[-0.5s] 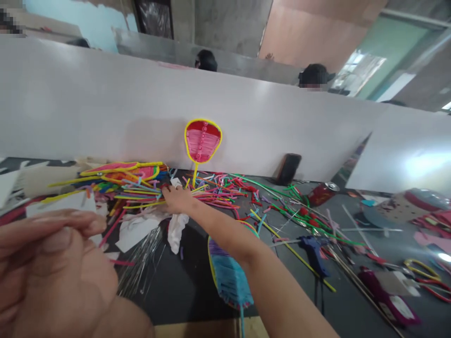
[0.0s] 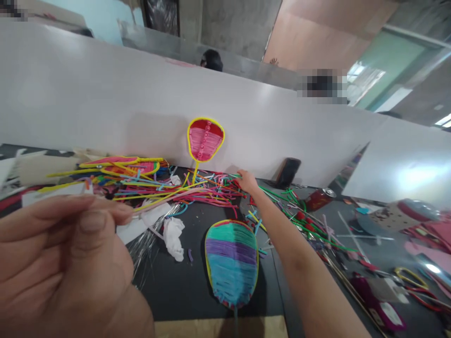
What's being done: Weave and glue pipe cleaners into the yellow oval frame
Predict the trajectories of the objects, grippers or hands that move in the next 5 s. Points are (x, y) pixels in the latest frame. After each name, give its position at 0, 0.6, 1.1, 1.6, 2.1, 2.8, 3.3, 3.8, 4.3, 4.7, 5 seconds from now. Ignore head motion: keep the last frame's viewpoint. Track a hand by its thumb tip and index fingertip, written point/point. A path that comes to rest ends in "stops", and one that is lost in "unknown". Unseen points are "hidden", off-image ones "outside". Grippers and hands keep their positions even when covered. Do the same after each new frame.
short pink-red pipe cleaner piece: hidden (263, 178) (281, 200) (247, 225) (229, 217) (243, 209) (234, 209) (232, 205) (209, 192) (192, 187) (195, 189)
right hand: (231, 177)/(232, 172) (262, 174)/(262, 178) (277, 200)/(274, 204) (257, 219)/(251, 222) (258, 205)/(254, 207) (283, 204)/(280, 206) (281, 207)/(277, 208) (276, 206)/(270, 199) (274, 209)/(269, 205) (244, 201)/(244, 204) (239, 197)/(240, 203)

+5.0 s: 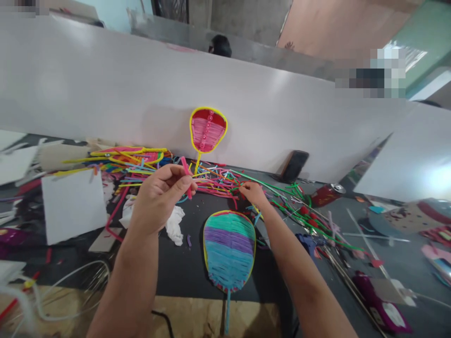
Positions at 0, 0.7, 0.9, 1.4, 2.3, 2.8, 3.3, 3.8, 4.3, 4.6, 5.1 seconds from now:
short pink-red pipe cleaner piece: (187, 177) (240, 205) (239, 208) (238, 213) (215, 182) (215, 180) (215, 180) (214, 182) (215, 181) (219, 186) (238, 203)
left hand: (191, 176)/(189, 177) (239, 205)/(237, 202) (221, 193)/(221, 186) (233, 216)/(234, 217) (217, 186)/(214, 189) (217, 186)/(214, 190) (216, 186)/(214, 188) (216, 186)/(213, 189) (216, 186)/(214, 190) (222, 190)/(220, 193) (243, 204)/(240, 204)
right hand: (239, 189)/(241, 195) (255, 209)/(252, 211) (277, 198)/(272, 201) (246, 208)/(242, 211) (258, 182)/(257, 182) (269, 175)/(265, 175) (254, 192)/(251, 192) (247, 189)/(247, 191) (259, 193)/(254, 193) (252, 198)/(248, 200) (247, 205)/(245, 209)

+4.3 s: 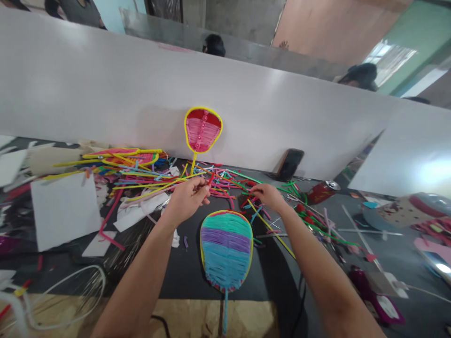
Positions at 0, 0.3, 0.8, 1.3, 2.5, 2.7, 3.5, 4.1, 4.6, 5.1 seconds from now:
short pink-red pipe cleaner piece: (210, 182) (214, 187) (234, 203) (239, 203) (239, 204) (237, 207) (239, 212) (237, 208) (238, 215) (236, 209)
short red pipe cleaner piece: hidden hidden (240, 198) (247, 201) (243, 211) (243, 211) (246, 212) (246, 208) (247, 218) (246, 208)
left hand: (211, 187)/(209, 191) (217, 191)/(216, 194) (239, 204)/(235, 204) (248, 208)/(242, 213) (251, 216)/(244, 210) (249, 216)/(247, 209) (237, 214)/(245, 217) (247, 214)/(241, 215) (247, 223)/(244, 222) (246, 213)/(243, 215)
right hand: (255, 192)/(250, 192) (248, 198)/(245, 200) (243, 205)/(241, 209) (245, 209)/(243, 207) (252, 211)/(242, 208) (248, 211)/(241, 198) (247, 204)/(248, 213) (252, 203)/(246, 206) (255, 209)/(249, 207) (248, 207)/(246, 212)

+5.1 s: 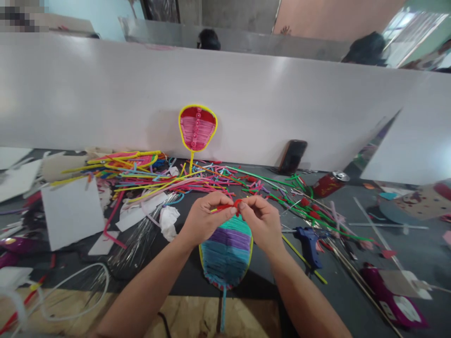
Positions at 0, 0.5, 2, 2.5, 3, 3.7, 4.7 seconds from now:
short red pipe cleaner piece: (237, 206) (232, 212) (240, 209) (239, 213) (240, 215) (242, 215) (241, 210)
right hand: (240, 204)/(239, 209) (242, 209)/(237, 205) (245, 209)/(243, 213) (243, 211)/(241, 214) (245, 216)/(239, 217) (244, 216)/(238, 211) (245, 214)/(242, 199)

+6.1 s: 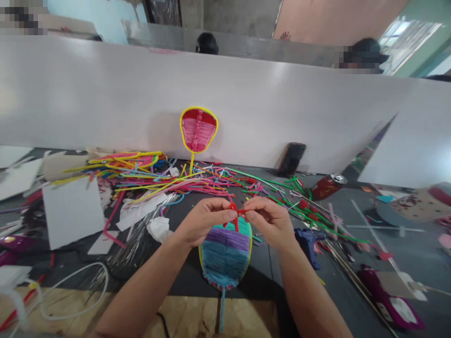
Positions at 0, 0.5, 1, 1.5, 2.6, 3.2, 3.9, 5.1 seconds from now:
right hand: (247, 213)/(244, 213) (245, 216)/(240, 214) (249, 210)/(244, 210) (246, 214)/(240, 215) (246, 218)/(240, 218) (246, 216)/(241, 212) (246, 211)/(239, 213) (244, 215)/(243, 222)

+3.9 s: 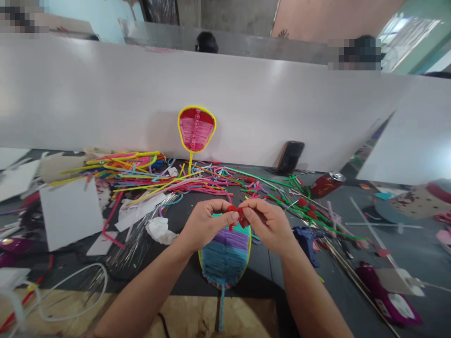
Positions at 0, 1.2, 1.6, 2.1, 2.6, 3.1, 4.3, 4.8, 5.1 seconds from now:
right hand: (244, 211)/(238, 213) (243, 215)/(242, 221) (242, 212)/(241, 219) (242, 209)/(237, 214) (239, 213)/(242, 222) (238, 209)/(241, 219) (241, 213)/(238, 217) (243, 210)/(243, 218) (241, 215)/(241, 222)

